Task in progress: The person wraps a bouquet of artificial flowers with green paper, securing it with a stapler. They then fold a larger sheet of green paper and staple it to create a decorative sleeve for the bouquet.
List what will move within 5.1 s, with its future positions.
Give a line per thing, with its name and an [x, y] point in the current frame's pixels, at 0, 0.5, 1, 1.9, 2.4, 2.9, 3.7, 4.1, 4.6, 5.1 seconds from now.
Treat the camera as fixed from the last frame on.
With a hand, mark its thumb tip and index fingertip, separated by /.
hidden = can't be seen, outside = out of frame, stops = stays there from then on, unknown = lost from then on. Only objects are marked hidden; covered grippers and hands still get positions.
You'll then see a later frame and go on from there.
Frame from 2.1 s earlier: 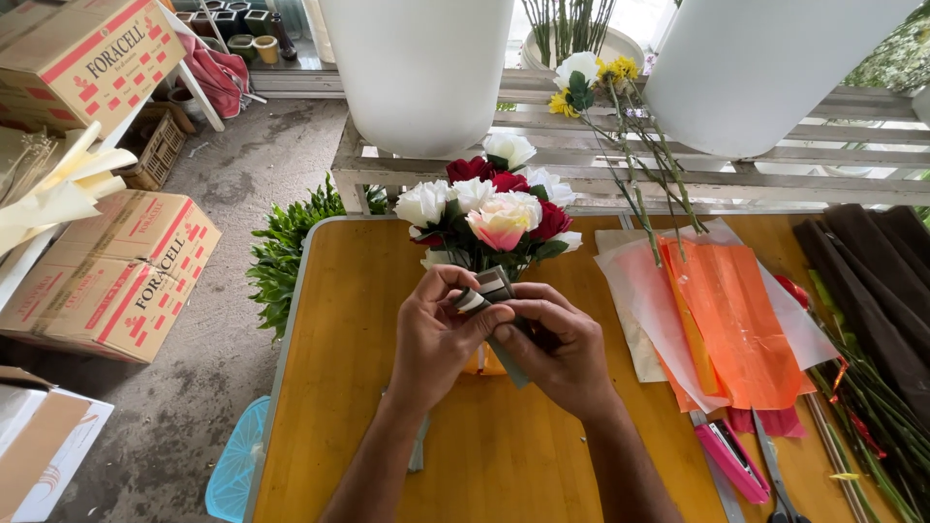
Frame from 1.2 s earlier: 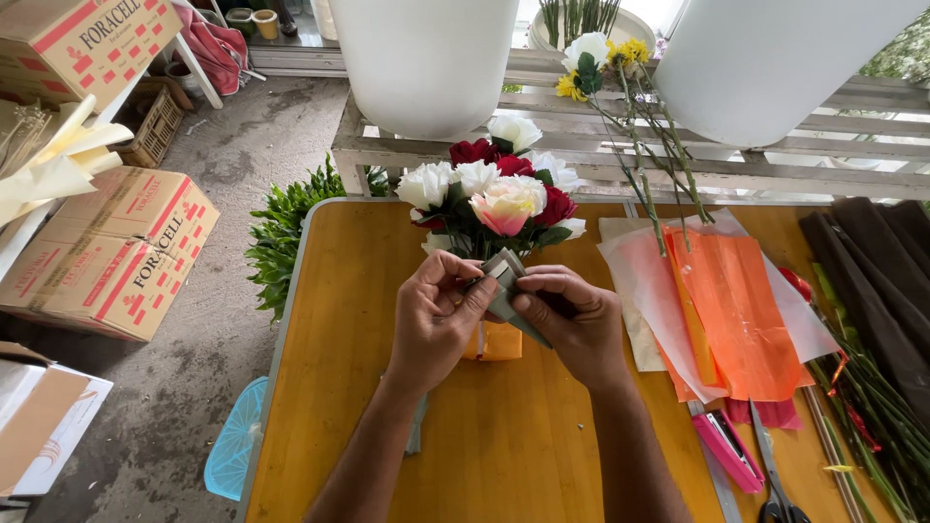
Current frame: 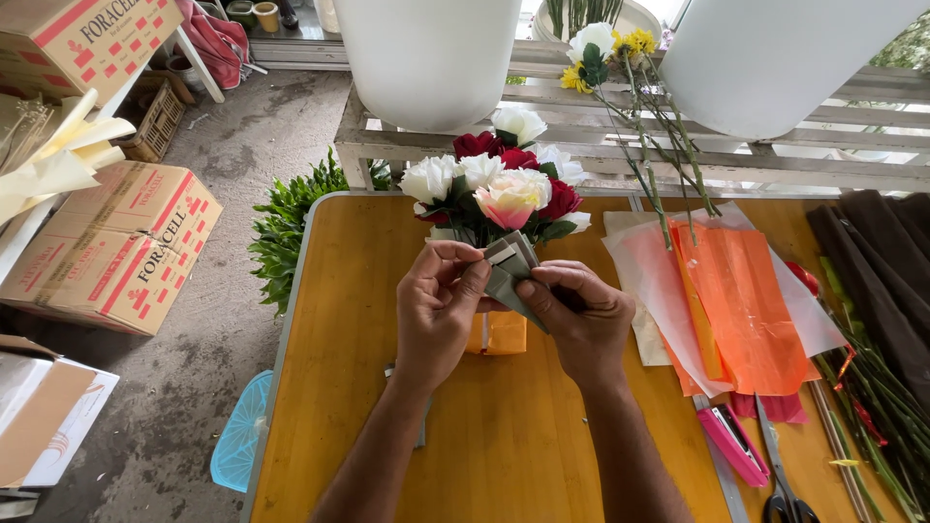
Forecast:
pleated green wrapping paper: [511, 276] [504, 277] [492, 280] [529, 295] [530, 301] [522, 305] [503, 312] [506, 305] [504, 303] [473, 279]
left hand: [484, 270]/[481, 256] [471, 264]/[471, 256] [457, 259]/[457, 256] [540, 300]/[518, 236] [535, 312]/[526, 254] [527, 314]/[520, 263] [515, 308]/[512, 276] [517, 299]/[510, 276] [518, 287]/[496, 245] [482, 266]/[444, 227]
right hand: [522, 290]/[535, 273] [516, 292]/[525, 276] [506, 304]/[511, 281] [558, 271]/[571, 236] [553, 271]/[562, 252] [548, 272]/[558, 266] [529, 275]/[536, 273] [535, 272]/[550, 274] [540, 274]/[550, 265] [494, 308]/[502, 249]

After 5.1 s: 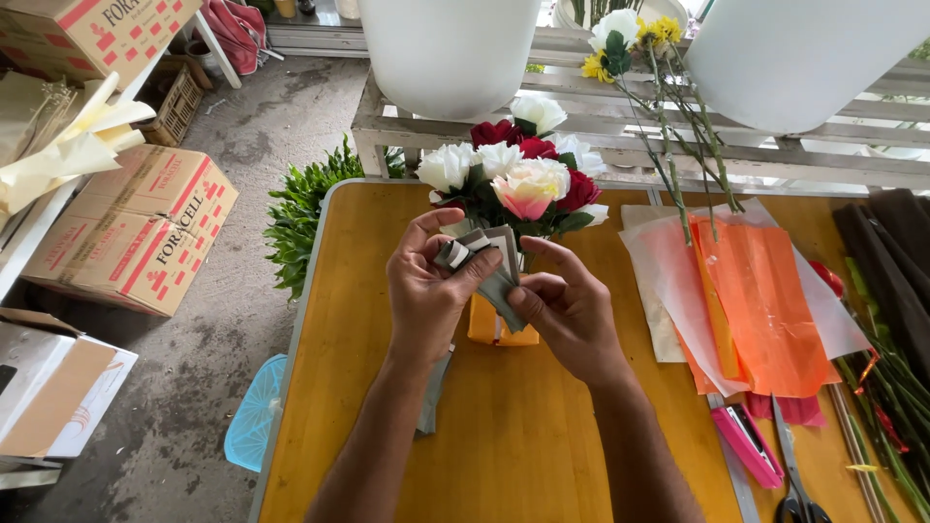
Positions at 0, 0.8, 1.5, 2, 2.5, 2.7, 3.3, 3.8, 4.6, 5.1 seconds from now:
pleated green wrapping paper: [490, 270] [484, 260] [482, 257] [468, 247] [479, 238] [488, 236] [564, 296] [575, 315] [562, 278] [551, 269]
left hand: [499, 257]/[463, 217] [474, 235]/[476, 240] [437, 226]/[472, 236] [475, 234]/[466, 224] [509, 258]/[503, 247] [504, 250]/[506, 248] [575, 310]/[573, 325] [576, 336]/[579, 341] [574, 308]/[573, 314] [570, 295]/[567, 291]
right hand: [510, 300]/[521, 241] [491, 306]/[504, 253] [493, 300]/[519, 268] [487, 301]/[509, 289] [515, 286]/[536, 269] [525, 282]/[546, 260] [552, 286]/[584, 215] [573, 272]/[596, 234] [572, 261]/[598, 231] [649, 239]/[628, 229]

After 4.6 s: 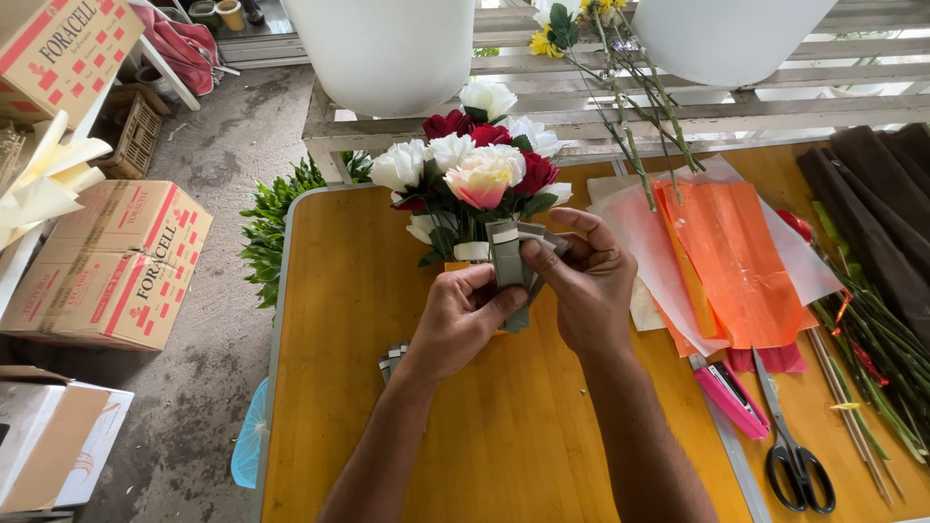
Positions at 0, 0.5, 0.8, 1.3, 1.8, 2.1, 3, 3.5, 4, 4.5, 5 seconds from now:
pleated green wrapping paper: [516, 263] [503, 255] [505, 257] [468, 237] [450, 232] [442, 239] [489, 271] [512, 284] [501, 282] [527, 292] [540, 302]
pink stapler: [731, 398] [731, 398] [731, 398] [731, 398] [731, 398] [731, 398] [731, 398] [725, 388] [567, 392] [552, 368] [565, 363]
left hand: [530, 291]/[530, 297] [524, 279]/[522, 275] [526, 284]/[526, 268] [491, 250]/[487, 241] [444, 237]/[437, 232] [442, 233]/[425, 216] [514, 279]/[498, 281] [530, 294]/[520, 288] [514, 292]/[502, 257] [543, 305]/[532, 315] [555, 316]/[543, 328]
right hand: [524, 244]/[547, 211] [596, 212]/[576, 204] [526, 238]/[531, 238] [514, 251]/[498, 245] [474, 277]/[476, 271] [465, 281]/[464, 277] [548, 311]/[545, 297] [726, 392]/[748, 380] [576, 414]/[552, 380] [563, 385]/[541, 345] [569, 382]/[555, 340]

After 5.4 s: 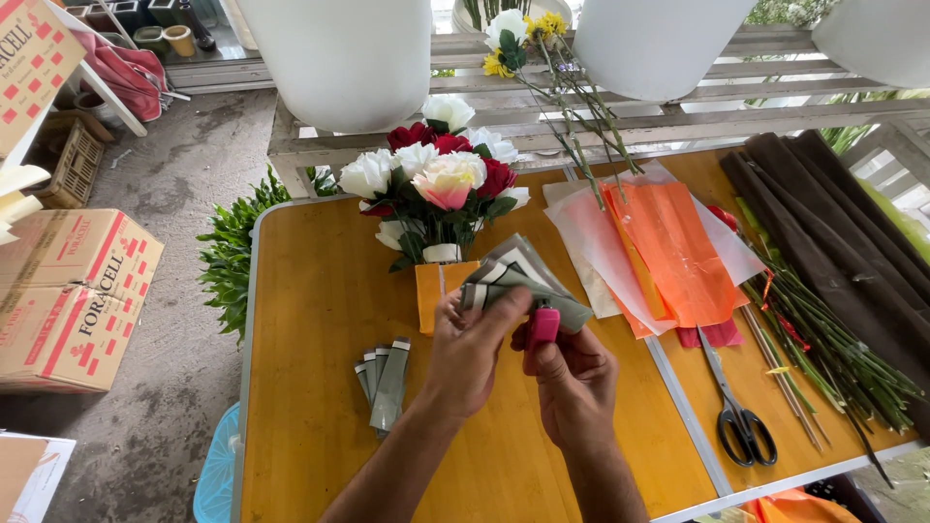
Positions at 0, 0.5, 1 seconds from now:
pink stapler: [542, 333] [531, 348] [523, 351]
left hand: [520, 295]/[502, 287] [557, 308]/[554, 314] [512, 278]/[518, 287]
right hand: [544, 347]/[531, 317] [540, 338]/[533, 312] [527, 363]/[516, 331]

